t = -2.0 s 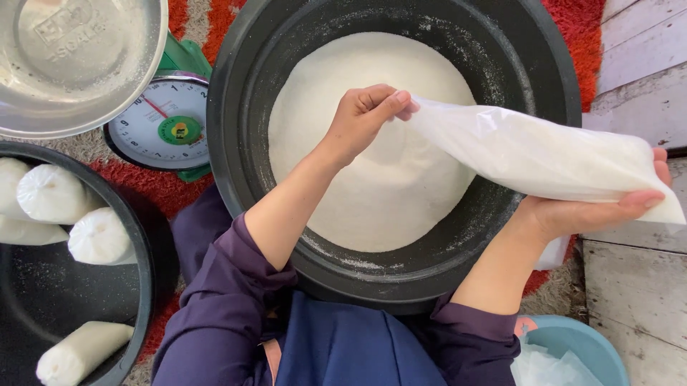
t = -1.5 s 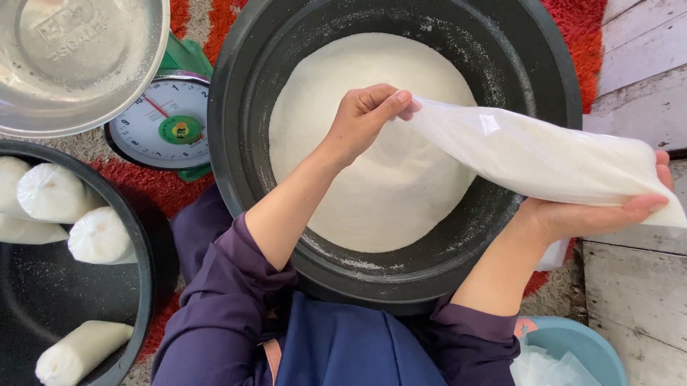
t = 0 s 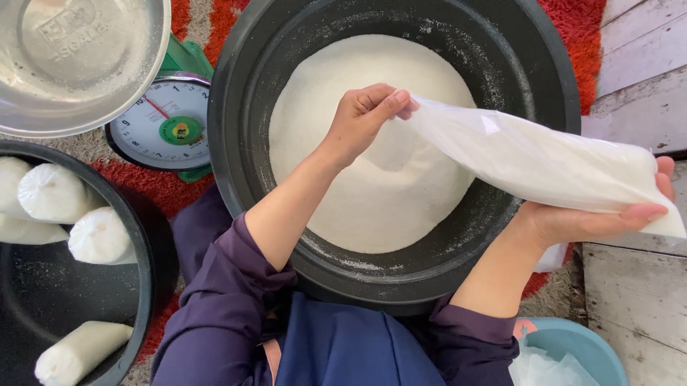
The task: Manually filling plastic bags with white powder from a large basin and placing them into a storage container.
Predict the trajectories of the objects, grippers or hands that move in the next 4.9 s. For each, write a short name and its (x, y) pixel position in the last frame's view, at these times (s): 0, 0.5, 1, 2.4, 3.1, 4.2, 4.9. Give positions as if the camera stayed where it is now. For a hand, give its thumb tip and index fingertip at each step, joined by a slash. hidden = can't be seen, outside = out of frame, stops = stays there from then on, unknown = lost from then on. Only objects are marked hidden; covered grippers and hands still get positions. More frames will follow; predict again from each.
long clear plastic bag: (542, 163) (536, 158) (544, 168) (544, 171) (517, 139) (530, 101) (534, 98)
left hand: (402, 97)/(414, 110) (391, 90)/(403, 100) (402, 104)/(411, 117) (399, 98)/(410, 109) (368, 62)/(385, 70) (382, 59)/(398, 63) (383, 59)/(399, 65)
right hand: (651, 223)/(652, 171) (644, 223)/(643, 173) (653, 227)/(648, 178) (652, 230)/(660, 170) (642, 207)/(635, 146) outside/(677, 89) outside/(664, 79)

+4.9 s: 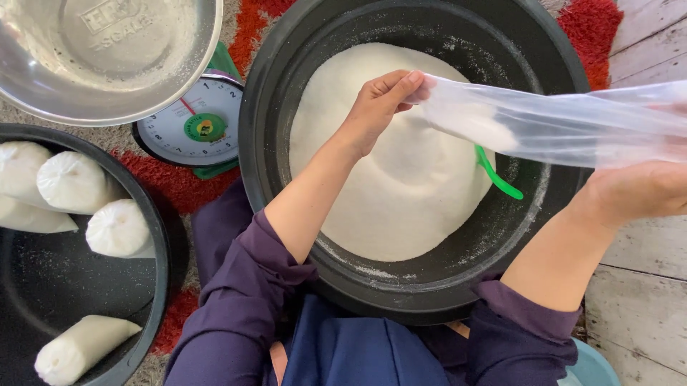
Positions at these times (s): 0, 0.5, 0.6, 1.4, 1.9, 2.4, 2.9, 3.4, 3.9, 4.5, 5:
long clear plastic bag: (560, 127) (561, 95) (562, 84) (546, 91) (539, 103) (551, 91) (557, 90) (556, 98) (546, 98) (539, 122) (538, 129)
left hand: (416, 79)/(430, 85) (404, 77)/(415, 89) (397, 77)/(409, 85) (381, 77)/(396, 88) (376, 71)/(394, 83) (406, 87)/(405, 88) (403, 80)/(417, 94) (423, 101)/(423, 94) (417, 101)/(418, 91) (400, 78)/(410, 84) (396, 73)/(408, 78)
right hand: outside/(685, 119) (682, 110)/(675, 87) (661, 102)/(661, 112) (669, 123)/(676, 92) (641, 140)/(664, 132) (671, 131)/(654, 138) (674, 144)/(652, 140) (652, 132)/(640, 121) (641, 147)/(666, 115) (656, 132)/(668, 112) (665, 136)/(653, 144)

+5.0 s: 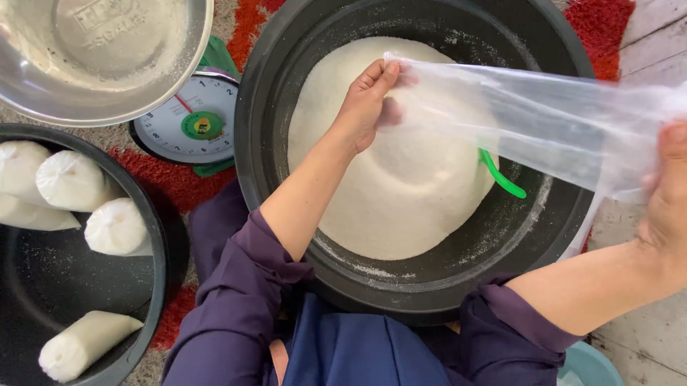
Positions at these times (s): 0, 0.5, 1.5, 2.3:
long clear plastic bag: (542, 123) (550, 126) (551, 132) (547, 108)
left hand: (394, 67)/(407, 72) (418, 104)/(419, 65) (410, 93)/(418, 58) (412, 97)/(415, 50)
right hand: (677, 129)/(664, 138) (684, 141)/(670, 146) outside/(682, 142) outside/(680, 147)

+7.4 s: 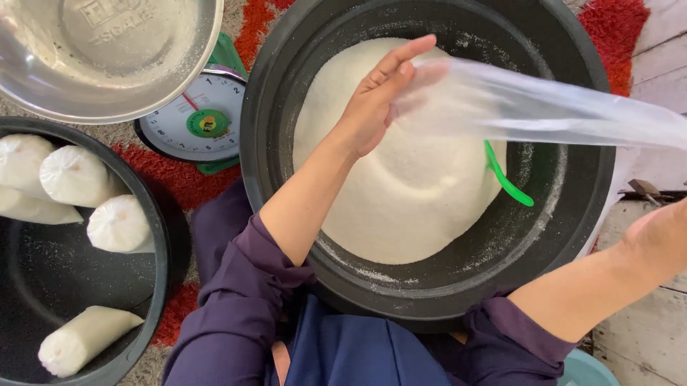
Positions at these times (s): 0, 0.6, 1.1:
long clear plastic bag: (553, 110) (556, 142) (563, 137)
left hand: (411, 69)/(429, 43) (430, 93)/(420, 36) (425, 90)/(435, 53)

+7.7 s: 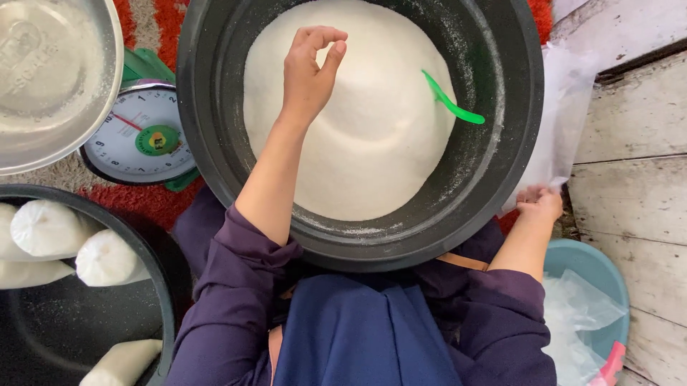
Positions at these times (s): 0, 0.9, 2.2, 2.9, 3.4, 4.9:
long clear plastic bag: (560, 118) (525, 99) stops
tied bag of white powder: (118, 365) (118, 365) (84, 377) (76, 218) (326, 97) (345, 108)
left hand: (342, 46)/(345, 40) (332, 53)/(338, 85) (94, 383)/(37, 383) (124, 241)/(32, 198) (318, 117)/(327, 70) (333, 73)/(329, 74)
right hand: (543, 195)/(545, 185) (438, 75)/(439, 69) (388, 92)/(400, 52) (399, 87)/(406, 55) (406, 78)/(414, 46) (355, 93)/(352, 80)

